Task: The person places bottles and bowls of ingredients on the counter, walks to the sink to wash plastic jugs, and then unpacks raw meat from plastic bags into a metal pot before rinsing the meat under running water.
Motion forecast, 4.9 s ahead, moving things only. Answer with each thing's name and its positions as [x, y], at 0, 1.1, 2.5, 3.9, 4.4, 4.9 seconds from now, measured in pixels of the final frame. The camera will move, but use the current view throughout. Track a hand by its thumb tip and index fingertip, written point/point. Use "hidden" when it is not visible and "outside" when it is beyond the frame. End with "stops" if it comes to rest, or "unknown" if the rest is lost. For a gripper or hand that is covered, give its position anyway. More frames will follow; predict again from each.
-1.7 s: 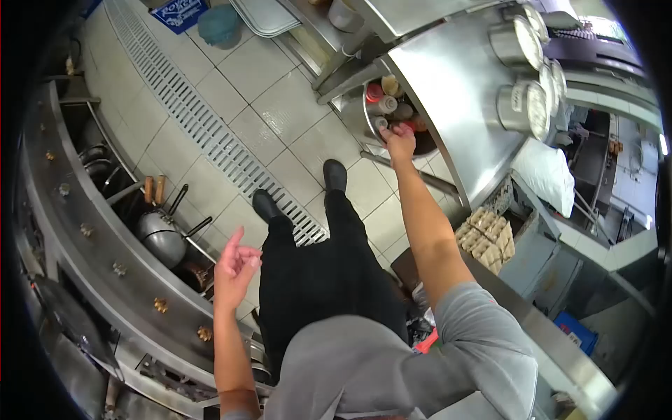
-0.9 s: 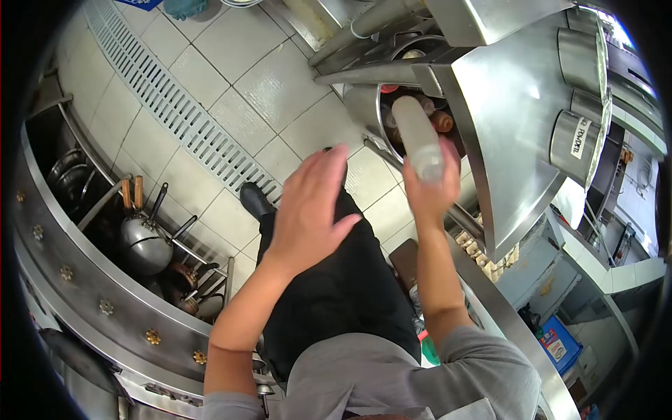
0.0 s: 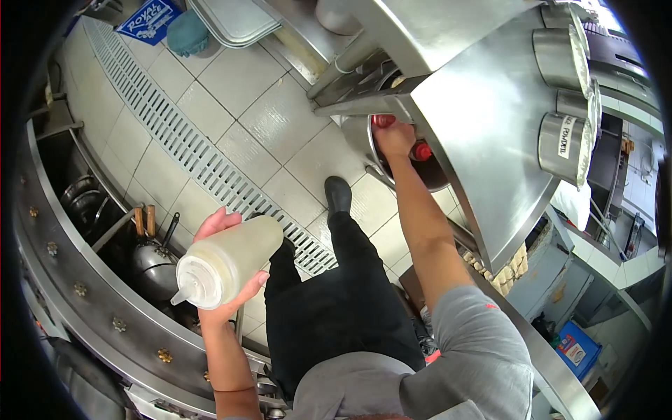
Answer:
large translucent white squeeze bottle: [228, 262] [491, 130] [557, 29] stops
red squeeze bottle: [384, 121] [600, 203] [562, 19] stops
labelled sauce bottle with red cap: [421, 151] hidden [420, 149] [288, 260] [253, 296] [557, 136]
labelled sauce bottle with brown cap: hidden hidden [408, 129] [413, 127] [408, 180] [557, 309]
left hand: [269, 276]/[219, 210] [582, 259]/[611, 99] [296, 276]/[281, 251] [309, 272]/[274, 219] [303, 325]/[222, 234] [594, 238]/[627, 98]

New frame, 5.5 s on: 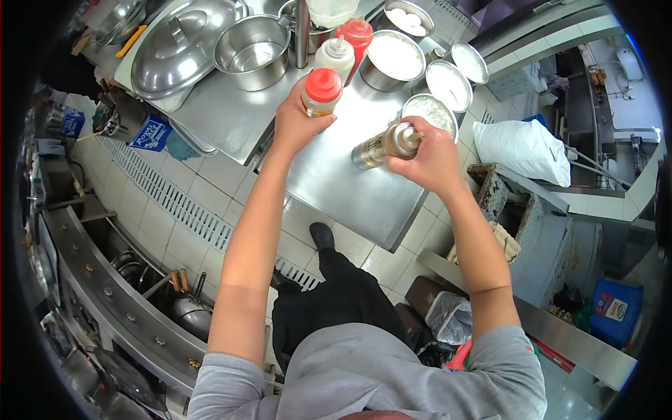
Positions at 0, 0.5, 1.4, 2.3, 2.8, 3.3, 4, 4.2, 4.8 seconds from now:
labelled sauce bottle with brown cap: [385, 146] [374, 107] [360, 92] stops
small clear squeeze bottle of amber sauce: hidden hidden hidden [306, 205] [256, 250] [234, 253] [298, 158] [318, 143] [328, 144]
small yellowish squeeze bottle: hidden hidden hidden hidden [314, 197] [317, 187] [346, 167] [348, 139] [356, 121]
left hand: [334, 118]/[315, 77] [307, 82]/[281, 63] [258, 258]/[254, 244] [271, 249]/[255, 221] [264, 252]/[252, 233] [249, 258]/[234, 236] [304, 179]/[292, 145] [324, 164]/[314, 133] [228, 225]/[221, 206]
right hand: [394, 157]/[404, 125] [374, 117]/[390, 83] [313, 228]/[318, 220] [310, 216]/[315, 199] [319, 203]/[329, 189] [318, 196]/[329, 187] [361, 178]/[368, 150] [354, 149]/[361, 124] [316, 242]/[318, 238]

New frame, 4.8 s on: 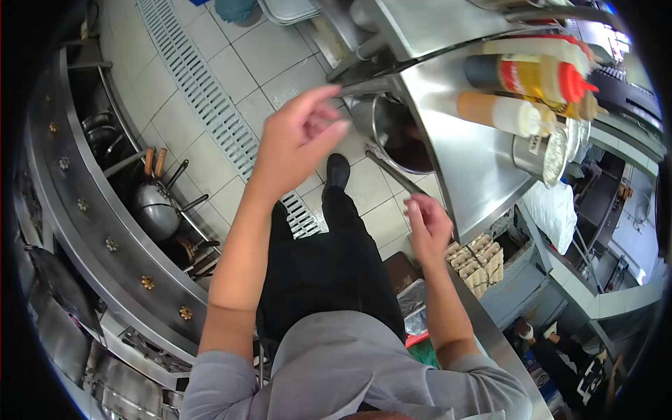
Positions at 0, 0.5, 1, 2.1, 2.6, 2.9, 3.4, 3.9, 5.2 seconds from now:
steel container of yellow powder: hidden hidden hidden [342, 152] [282, 186] [277, 195] [258, 217] [248, 226] [478, 198]
steel container of white seasoning with spoon: hidden hidden hidden hidden hidden [394, 114] [405, 133] [363, 160] [518, 206]
steel container of off-white seasoning: hidden hidden hidden hidden hidden hidden [387, 129] [345, 159] hidden
left hand: [343, 128]/[339, 91] [271, 194]/[272, 185] [275, 187]/[276, 180] [320, 153]/[318, 133] [268, 188]/[267, 179] [261, 198]/[261, 188] [237, 226]/[236, 206] [226, 236]/[226, 213] [465, 198]/[458, 187]
right hand: [416, 204]/[416, 199] [407, 99]/[393, 107] [407, 95]/[404, 93] [375, 153]/[370, 156] [400, 92]/[397, 91] [397, 125]/[395, 125] [412, 155]/[407, 155] [372, 176]/[369, 176] [531, 223]/[528, 222]

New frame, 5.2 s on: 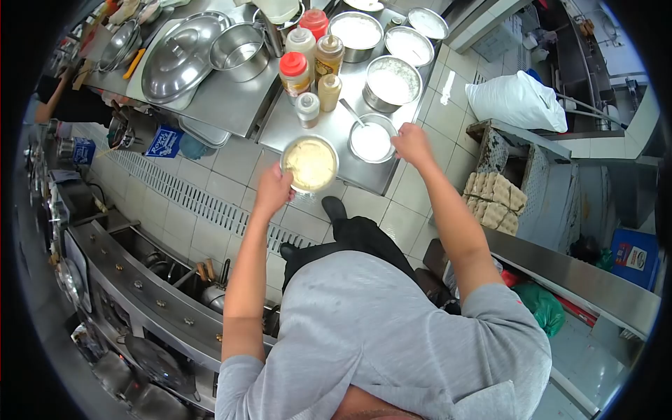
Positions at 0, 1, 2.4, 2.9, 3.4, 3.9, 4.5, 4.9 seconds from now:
orange squeeze bottle: hidden hidden hidden hidden [328, 152] [324, 157] [293, 207] [345, 145]
steel container of yellow powder: [310, 165] [377, 171] stops
steel container of white seasoning with spoon: [373, 140] [362, 127] [278, 128] stops
left hand: [291, 173]/[293, 170] [331, 167]/[328, 157] [264, 141]/[267, 139] [245, 205]/[242, 198] [286, 252]/[283, 249] [278, 250]/[274, 245] [227, 237]/[217, 221] [283, 98]/[251, 61]
right hand: [397, 139]/[400, 140] [387, 132]/[383, 134] [344, 129]/[340, 127] [321, 221]/[323, 216] [336, 142]/[348, 144] [332, 159]/[339, 146] [317, 219]/[313, 193] [386, 169]/[382, 122]

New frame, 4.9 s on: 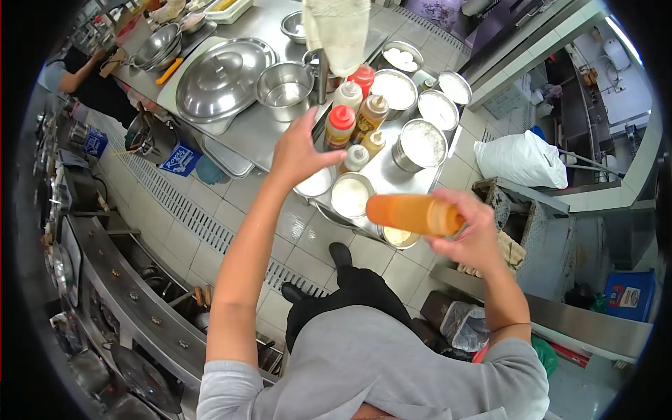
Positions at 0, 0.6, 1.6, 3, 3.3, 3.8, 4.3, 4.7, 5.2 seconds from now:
large translucent white squeeze bottle: [346, 97] [346, 97] [352, 96] hidden [361, 81] stops
red squeeze bottle: [360, 81] [363, 87] [369, 67] stops
labelled sauce bottle with red cap: [338, 128] [338, 128] [338, 128] [334, 121] [329, 122] [321, 111] [291, 110] [287, 123] [303, 132]
labelled sauce bottle with brown cap: [369, 118] [369, 118] [369, 118] [369, 118] [369, 118] [371, 115] [389, 93] [327, 117] [324, 129]
orange squeeze bottle: [414, 214] [472, 109] [454, 99] [351, 90] [347, 110] [347, 103] stops
left hand: [341, 153]/[312, 109] [379, 84]/[366, 69] [363, 106]/[348, 82] [346, 131]/[326, 103] [335, 130]/[321, 103] [331, 119]/[313, 88] [304, 118]/[281, 79] [298, 132]/[279, 85] [317, 140]/[298, 94]
right hand: [435, 234]/[438, 196] [488, 123]/[492, 90] [469, 108]/[471, 81] [359, 87]/[350, 64] [354, 108]/[345, 87] [371, 118]/[384, 91] [393, 97]/[403, 63] [328, 128]/[338, 98] [358, 168]/[355, 143]

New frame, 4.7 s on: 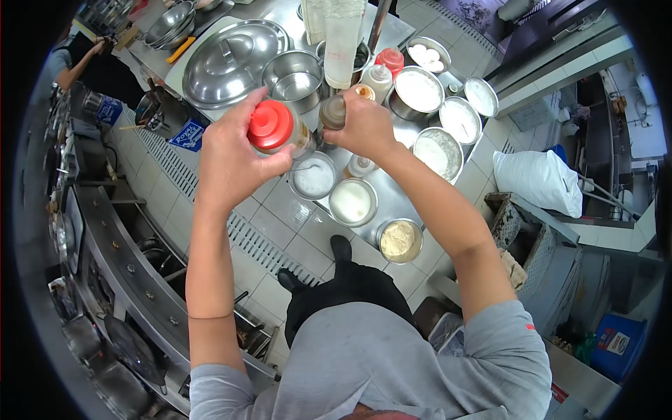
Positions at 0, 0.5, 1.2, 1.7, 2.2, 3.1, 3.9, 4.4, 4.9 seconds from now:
labelled sauce bottle with red cap: [278, 129] [297, 140] [366, 148] [354, 153] stops
small clear squeeze bottle of amber sauce: [359, 166] [357, 167] [379, 130] stops
small yellowish squeeze bottle: hidden hidden [393, 161] [401, 123] [389, 112] stops
stacked steel containers with dark seasoning: hidden hidden hidden hidden hidden [372, 175] [357, 191] [334, 225] [338, 268]
left hand: [282, 148]/[265, 91] [305, 159]/[288, 101] [372, 163]/[367, 121] [364, 170]/[359, 126] [261, 251]/[247, 228] [277, 289]/[273, 282] [283, 267]/[279, 257] [283, 268]/[280, 255] [264, 299]/[263, 276]
right hand: [329, 135]/[344, 100] [360, 179]/[359, 151] [393, 148]/[400, 120] [412, 127]/[411, 114] [401, 124]/[407, 102] [377, 181]/[373, 184] [362, 203]/[361, 202] [342, 239]/[344, 237] [357, 292]/[356, 291]

